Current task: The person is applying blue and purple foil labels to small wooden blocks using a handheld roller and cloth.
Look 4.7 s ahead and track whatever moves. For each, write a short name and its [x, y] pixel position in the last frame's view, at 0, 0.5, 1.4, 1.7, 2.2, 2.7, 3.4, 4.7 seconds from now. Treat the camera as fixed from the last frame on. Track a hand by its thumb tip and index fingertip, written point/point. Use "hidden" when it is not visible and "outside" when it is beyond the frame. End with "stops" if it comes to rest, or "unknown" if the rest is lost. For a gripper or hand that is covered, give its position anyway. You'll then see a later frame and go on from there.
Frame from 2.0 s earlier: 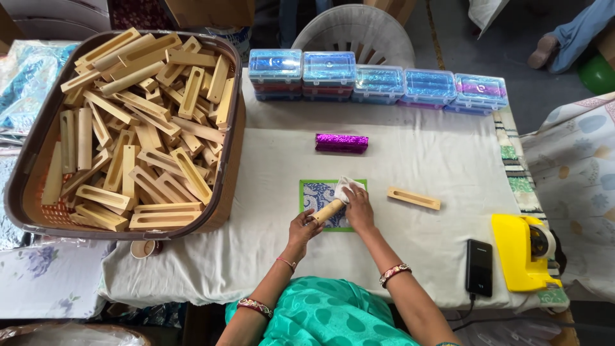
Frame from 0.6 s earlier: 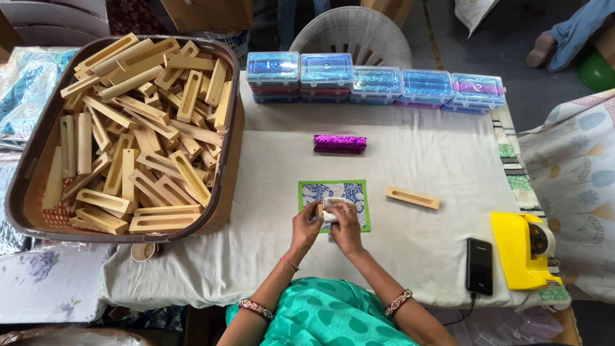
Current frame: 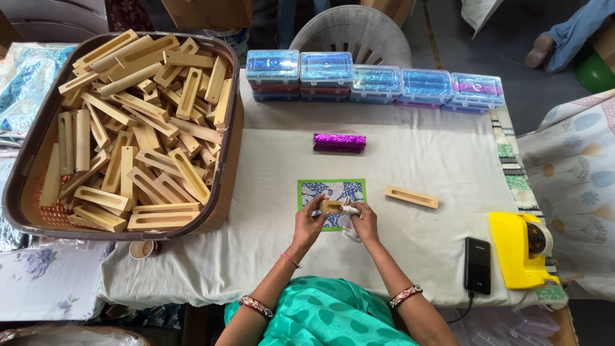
slotted wooden block: [332, 207] [326, 206] [323, 204] [324, 206] [337, 201] [325, 210] [320, 206] [321, 192]
slotted wooden block: [411, 197] [411, 197] [411, 197] [411, 197] [411, 197] [411, 197] [411, 197] [397, 212]
white cloth: [350, 220] [331, 201] [352, 201] [347, 196] [327, 216] [339, 197] [331, 198] [370, 231]
left hand: [329, 213]/[325, 193] [331, 216]/[324, 187] [307, 209]/[307, 201] [317, 217]/[314, 205] [313, 212]/[315, 204] [310, 214]/[316, 215] [307, 209]/[314, 218] [294, 206]/[290, 196]
right hand: [355, 215]/[350, 205] [335, 212]/[331, 198] [355, 207]/[353, 195] [351, 209]/[345, 197] [331, 219]/[323, 210] [346, 209]/[337, 194] [337, 203]/[329, 190] [403, 220]/[406, 211]

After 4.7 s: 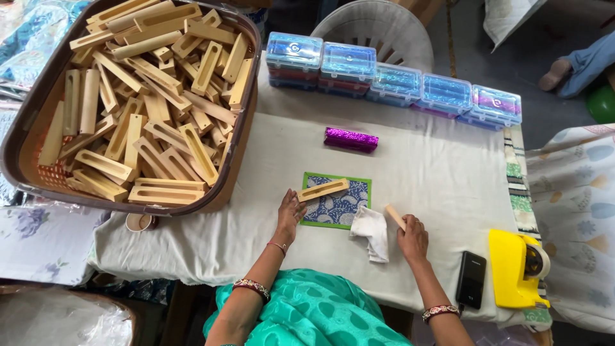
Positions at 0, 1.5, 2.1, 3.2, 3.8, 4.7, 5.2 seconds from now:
slotted wooden block: [323, 189] [310, 198] hidden hidden hidden hidden hidden
slotted wooden block: [397, 218] [313, 193] [329, 184] [331, 172] [333, 169] [343, 172] [343, 172]
white cloth: [371, 232] [371, 232] [371, 232] [371, 232] [371, 232] [371, 232] [391, 252]
right hand: [401, 228]/[405, 218] [320, 199]/[311, 187] [336, 191]/[331, 178] [340, 182]/[337, 168] [340, 179]/[338, 161] [349, 203]/[359, 185] [388, 236]/[386, 225]

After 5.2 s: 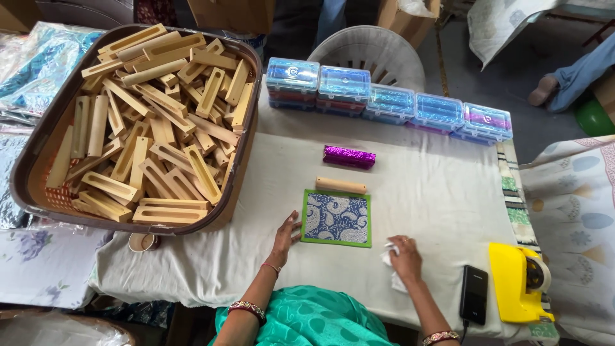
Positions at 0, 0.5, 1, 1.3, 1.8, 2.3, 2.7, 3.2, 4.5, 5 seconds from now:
white cloth: [395, 266] [421, 248] stops
left hand: [292, 218]/[295, 212] [280, 233]/[285, 233] [171, 320]/[177, 316] [190, 315]/[185, 313] [179, 304]/[163, 299] [179, 295]/[166, 290] [180, 297]/[167, 296] [154, 297]/[135, 300] [147, 293]/[139, 289] [154, 306]/[152, 306]
right hand: [391, 250]/[389, 239] [379, 240]/[387, 226] [376, 232]/[383, 227] [377, 232]/[383, 225] [379, 229]/[386, 222] [381, 237]/[387, 231] [382, 237]/[388, 230] [383, 240]/[387, 233] [385, 243]/[390, 235] [382, 247]/[383, 239]

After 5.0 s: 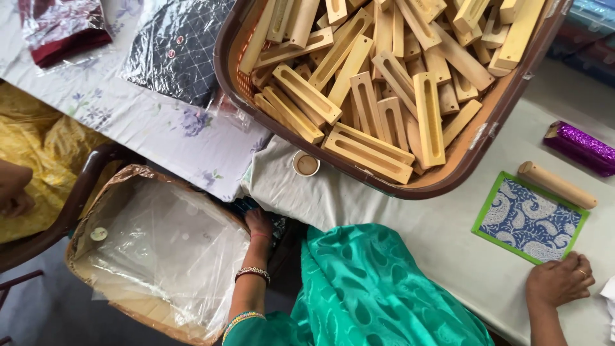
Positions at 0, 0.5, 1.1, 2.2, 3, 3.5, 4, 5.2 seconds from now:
blue foil sheet: hidden [265, 232] [308, 254] [546, 240] [531, 235] [525, 230] [547, 249] [515, 249]
left hand: [266, 215]/[263, 214] [267, 228]/[258, 232] [309, 255]/[314, 258] [500, 219]/[487, 216] [498, 217]/[494, 221] [481, 198]/[480, 201] [490, 209]/[488, 212] [488, 235]/[490, 205]
right hand: [555, 270]/[562, 262] [554, 266]/[562, 259] [537, 244]/[551, 236] [575, 253]/[566, 236] [579, 248]/[568, 240] [578, 251]/[570, 248] [532, 269]/[543, 266] [573, 275]/[562, 266]

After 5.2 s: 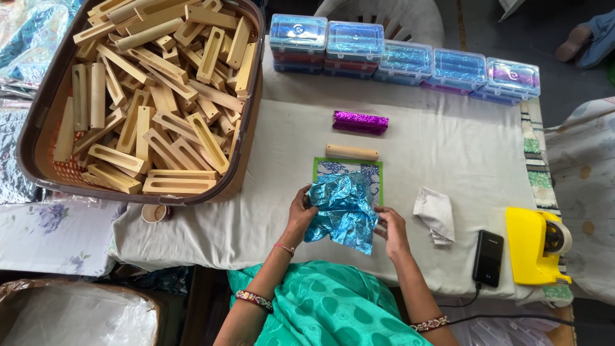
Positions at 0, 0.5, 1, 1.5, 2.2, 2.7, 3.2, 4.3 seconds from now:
blue foil sheet: [341, 210] [337, 204] [333, 208] [326, 200] [323, 204] [326, 206] [330, 209] [346, 217]
left hand: [316, 209]/[313, 186] [315, 195]/[320, 200] [303, 186]/[305, 191] [295, 184]/[291, 172] [304, 190]/[301, 183] [305, 194]/[303, 188] [306, 190]/[301, 179] [320, 201]/[316, 197]
right hand: [383, 212]/[377, 209] [357, 212]/[357, 210] [369, 207]/[373, 192] [374, 206]/[379, 185] [348, 209]/[344, 199] [346, 207]/[345, 197] [385, 205]/[387, 199] [376, 205]/[379, 195]

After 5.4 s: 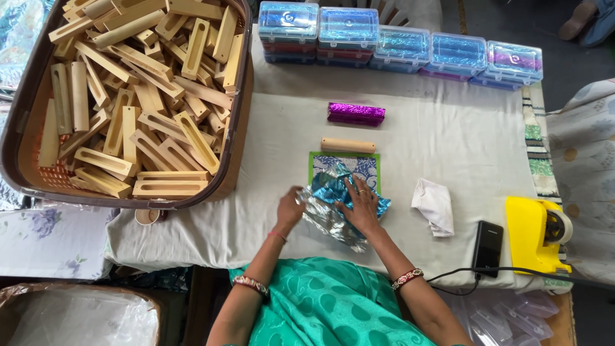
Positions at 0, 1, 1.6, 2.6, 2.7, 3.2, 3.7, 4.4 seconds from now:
blue foil sheet: [338, 205] [325, 196] stops
left hand: [305, 201]/[301, 188] [321, 210]/[316, 184] [320, 212]/[310, 179] [317, 216]/[314, 198] stops
right hand: [336, 203]/[347, 178] [335, 221]/[330, 195] [321, 197]/[327, 173] [307, 187]/[309, 177] [308, 185]/[309, 176] [329, 167]/[331, 166] [306, 187]/[307, 181] [307, 187]/[312, 182]

